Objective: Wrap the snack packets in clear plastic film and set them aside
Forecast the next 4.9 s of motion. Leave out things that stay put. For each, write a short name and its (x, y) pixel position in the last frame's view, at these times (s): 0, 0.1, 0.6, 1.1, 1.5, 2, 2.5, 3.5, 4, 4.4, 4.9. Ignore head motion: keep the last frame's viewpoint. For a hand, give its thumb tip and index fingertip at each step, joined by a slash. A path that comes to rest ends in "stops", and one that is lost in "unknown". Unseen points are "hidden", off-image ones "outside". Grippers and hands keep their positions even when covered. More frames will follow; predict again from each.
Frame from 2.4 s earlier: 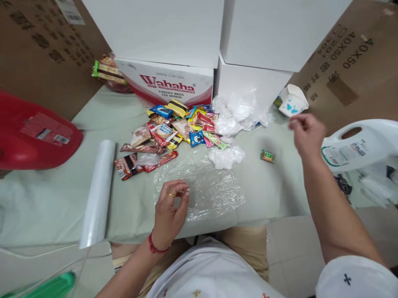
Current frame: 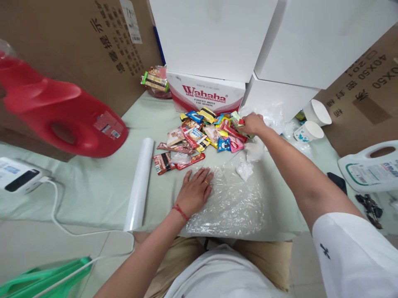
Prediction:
red and green snack stick packets: (235, 129) (237, 129) (236, 130) (229, 187) (248, 186) (248, 186) (241, 183) (225, 182) (226, 188) (227, 182) (225, 184)
crumpled plastic film wad: (244, 171) (244, 171) (244, 171) (244, 171) (242, 166) (272, 142) hidden hidden hidden hidden hidden
left hand: (210, 185)/(214, 175) (211, 185)/(215, 175) (211, 185)/(214, 174) (205, 183)/(211, 168) (198, 183)/(209, 173) (222, 193)/(229, 181) (221, 197)/(228, 187) (200, 167)/(200, 170) (206, 213)/(211, 211) (219, 178)/(217, 164) (214, 165)/(212, 166)
right hand: (239, 130)/(243, 127) (242, 129)/(245, 125) (234, 135)/(239, 130) (230, 192)/(226, 184) (244, 168)/(233, 162) (268, 136)/(269, 124) (241, 170)/(239, 168) (235, 159)/(233, 160) (249, 195)/(244, 197) (249, 198)/(243, 199) (241, 162)/(233, 153)

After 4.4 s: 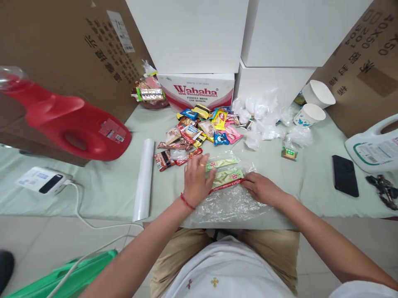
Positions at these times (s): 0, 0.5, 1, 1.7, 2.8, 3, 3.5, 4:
clear plastic film sheet: (229, 190) (232, 188) (230, 198) (228, 190) (230, 180) (232, 179) (230, 179) (225, 176)
red and green snack stick packets: (225, 174) (223, 175) (227, 180) (225, 182) (222, 180) (223, 180) (229, 180) (225, 176)
left hand: (213, 169)/(210, 156) (211, 158)/(209, 160) (215, 195)/(216, 194) (214, 201)/(215, 204) (198, 179)/(196, 183) (206, 174)/(207, 177) (214, 177)/(213, 175) (221, 182)/(218, 179)
right hand: (247, 187)/(241, 189) (237, 152)/(229, 145) (246, 183)/(245, 187) (241, 182)/(237, 185) (213, 183)/(209, 176) (215, 182)/(209, 175) (245, 172)/(247, 174) (238, 174)/(234, 175)

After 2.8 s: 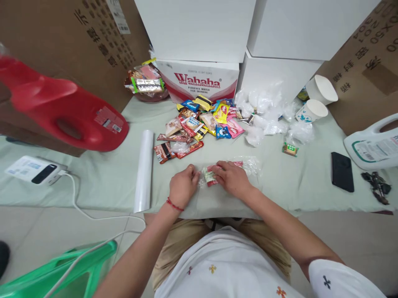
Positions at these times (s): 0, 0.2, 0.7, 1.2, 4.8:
red and green snack stick packets: (223, 173) (224, 173) (229, 173) (225, 169) (316, 105)
paper cup with blue pattern: (312, 112) (312, 112) (312, 112) (312, 112) (329, 73)
left hand: (200, 172)/(197, 176) (208, 167)/(208, 170) (215, 170)/(214, 168) (222, 175)/(220, 172) (226, 192)/(231, 190)
right hand: (215, 176)/(210, 169) (216, 175)/(210, 168) (247, 166)/(248, 168) (240, 168)/(236, 169) (338, 90)/(351, 79)

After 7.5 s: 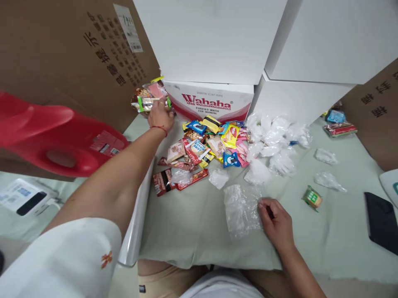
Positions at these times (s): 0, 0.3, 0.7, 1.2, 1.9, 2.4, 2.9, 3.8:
clear plastic film sheet: (243, 210) (242, 208) (247, 206) (249, 207) (253, 213) (253, 213) (253, 213) (245, 218)
translucent pink plastic bowl: (155, 106) (153, 111) (158, 136) (233, 140) (313, 175) (386, 158) (354, 128) (355, 134)
heap of assorted snack packets: (151, 96) (148, 103) (155, 123) (178, 133) (205, 145) stops
left hand: (173, 115)/(169, 105) (168, 121)/(166, 117) (178, 147)/(177, 146) (214, 132)/(203, 144) (237, 164)/(245, 175) (254, 228)/(261, 224) (245, 230)/(253, 222) (238, 242)/(253, 243)
right hand: (261, 206)/(259, 206) (261, 204)/(259, 204) (266, 204)/(261, 202) (268, 205)/(262, 202) (331, 220)/(304, 197) (384, 180)/(392, 183) (345, 139)/(352, 131) unknown

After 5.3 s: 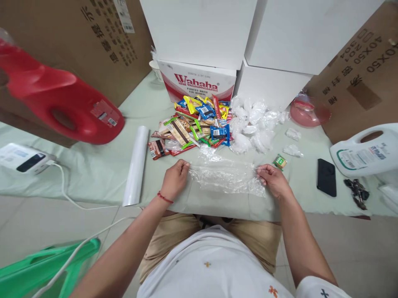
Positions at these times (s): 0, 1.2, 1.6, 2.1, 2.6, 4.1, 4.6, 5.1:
clear plastic film sheet: (225, 177) (230, 176) (230, 180) (225, 173) (221, 182) (226, 177) (232, 178) (225, 185)
left hand: (188, 164)/(186, 170) (202, 174)/(200, 187) (220, 181)/(213, 185) (209, 184)/(200, 187) (178, 166)/(171, 157) (211, 175)/(215, 175) (209, 220)/(223, 201) (216, 205)/(219, 180)
right hand: (257, 169)/(259, 170) (229, 171)/(227, 174) (227, 188)/(221, 186) (243, 165)/(241, 169) (249, 161)/(251, 166) (249, 156)/(248, 158) (256, 149)/(253, 149) (242, 174)/(238, 178)

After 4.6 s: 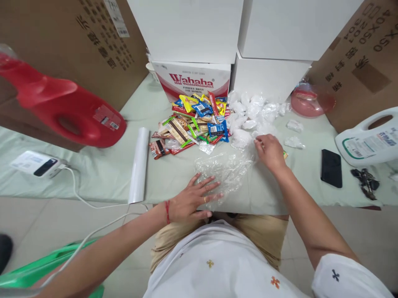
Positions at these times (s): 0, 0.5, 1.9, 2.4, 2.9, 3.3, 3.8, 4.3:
clear plastic film sheet: (229, 172) (223, 180) (219, 180) stops
blue snack packet: (217, 129) (217, 129) (217, 129) (230, 141) (211, 142) (247, 138) (229, 169) (219, 183)
red snack packet: hidden hidden hidden (217, 140) (226, 140) (237, 141) (225, 183) (225, 183)
left hand: (210, 213)/(223, 195) (216, 200)/(219, 176) (207, 178)/(212, 168) (203, 181)/(208, 169) stops
right hand: (254, 142)/(252, 143) (241, 168)/(236, 172) (226, 179)/(220, 179) (236, 141)/(229, 133) (211, 137)/(211, 137) (235, 150)/(237, 143) (223, 179)/(227, 170) (224, 189)/(222, 182)

